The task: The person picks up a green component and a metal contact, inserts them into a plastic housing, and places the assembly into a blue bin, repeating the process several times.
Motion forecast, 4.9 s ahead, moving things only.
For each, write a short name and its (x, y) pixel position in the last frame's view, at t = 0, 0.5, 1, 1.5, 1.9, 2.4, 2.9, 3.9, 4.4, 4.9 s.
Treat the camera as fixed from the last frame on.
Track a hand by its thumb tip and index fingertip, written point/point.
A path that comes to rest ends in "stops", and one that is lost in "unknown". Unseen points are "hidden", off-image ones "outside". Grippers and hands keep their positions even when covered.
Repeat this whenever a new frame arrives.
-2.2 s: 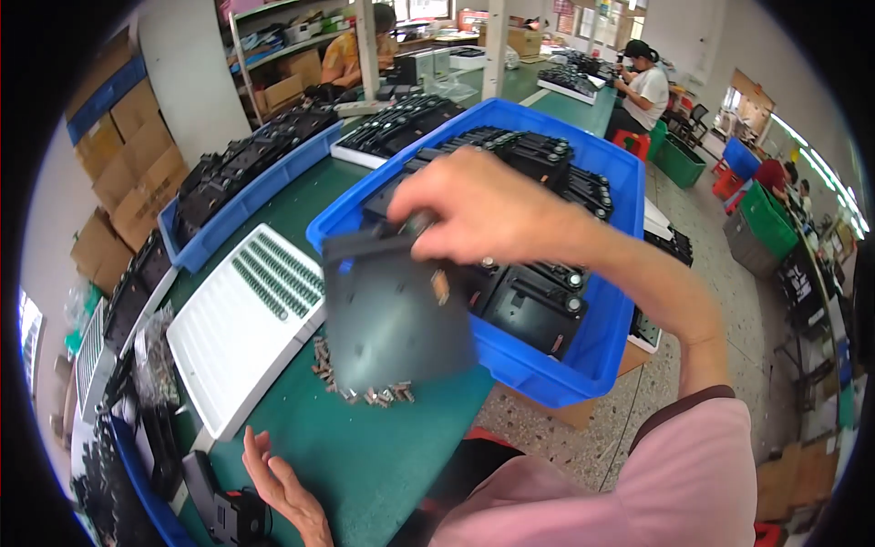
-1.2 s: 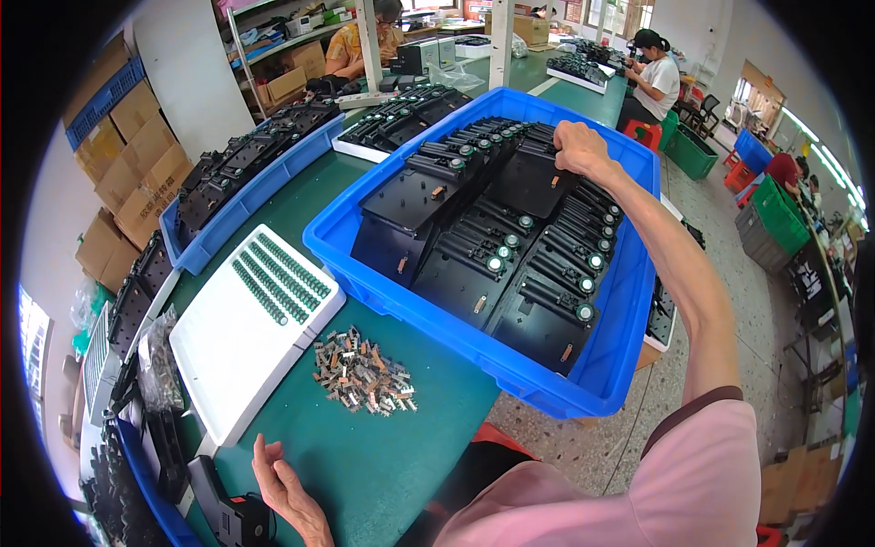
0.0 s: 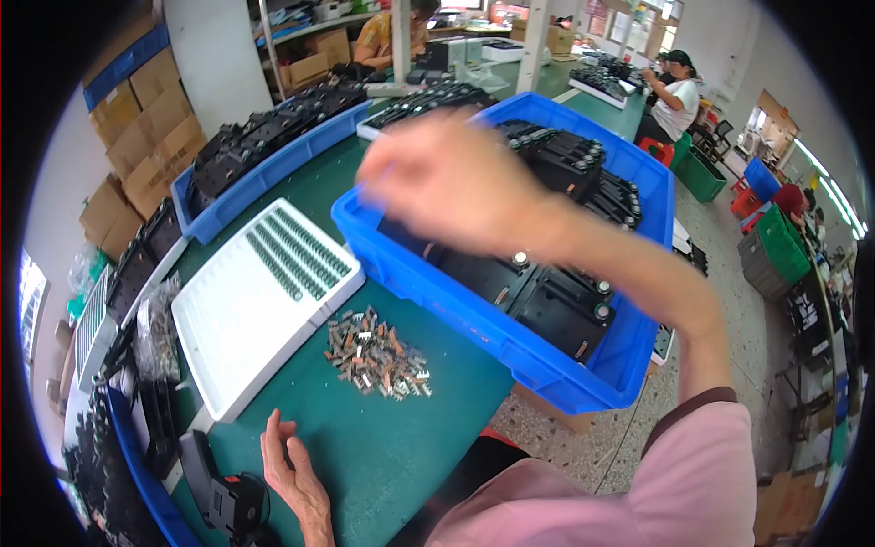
black plastic housing: hidden (146, 416) (146, 416) (149, 420) (148, 410) (228, 389) (327, 438) (350, 441) stops
left hand: (293, 433)/(277, 414) (319, 431)/(306, 411) (331, 426)/(314, 411) (340, 417)/(322, 405) (345, 414)/(329, 398) (298, 430)/(287, 410) (256, 432)/(272, 413) (319, 441)/(300, 413) stops
right hand: (388, 193)/(390, 191) (337, 411)/(328, 405) (245, 351)/(237, 346) (153, 416)/(151, 390) (161, 400)/(156, 391) (275, 371)/(268, 357) (388, 476)/(378, 474) (315, 281)/(312, 282) (312, 276)/(311, 272) (317, 273)/(313, 267)

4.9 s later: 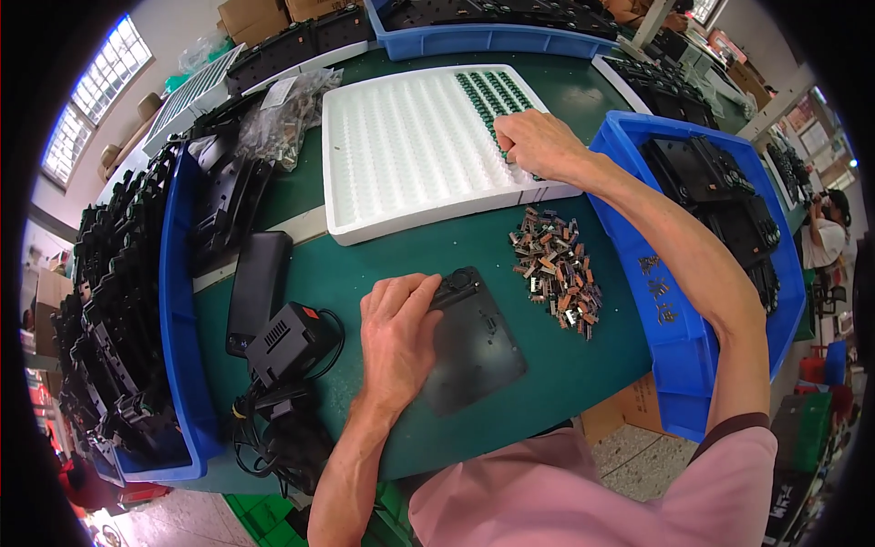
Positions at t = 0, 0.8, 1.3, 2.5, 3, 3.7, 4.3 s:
right hand: (515, 154)/(517, 146) (465, 279)/(466, 271) (471, 279)/(471, 263) (468, 273)/(471, 265) (517, 254)/(513, 248) (502, 260)/(510, 254) (499, 263)/(487, 257)

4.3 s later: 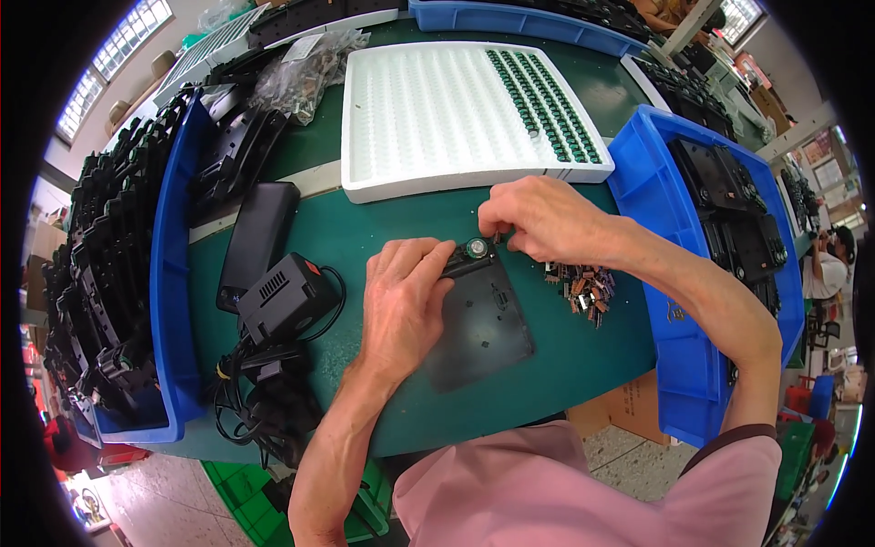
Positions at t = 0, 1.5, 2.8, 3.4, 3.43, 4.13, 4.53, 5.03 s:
small copper metal contact: (498, 238) (501, 289) (505, 299) (506, 297) (506, 298) (502, 296) (503, 306) (500, 311)
right hand: (513, 239)/(502, 231) (517, 293)/(501, 288) (516, 305)/(505, 295) (518, 300)/(511, 292) (519, 300)/(512, 292) (513, 280)/(515, 269) (505, 249)/(477, 211) (499, 280)/(464, 235)

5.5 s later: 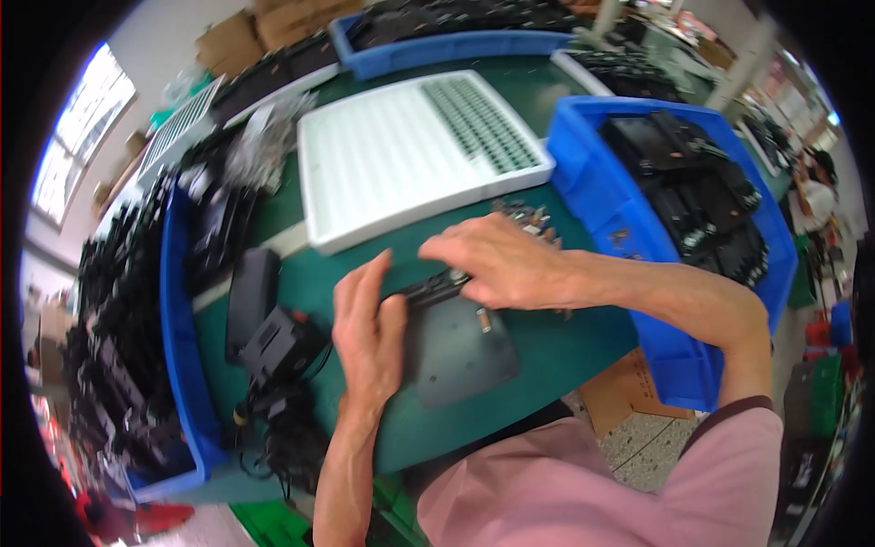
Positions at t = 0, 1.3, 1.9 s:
black plastic housing: (459, 341) (705, 200) (694, 194)
small copper metal contact: (484, 320) (719, 218) (709, 213)
left hand: (390, 299)/(380, 257) (355, 294)/(349, 269) (356, 303)/(354, 275)
right hand: (468, 282)/(433, 255) (731, 211)/(740, 196) (727, 199)/(737, 182)

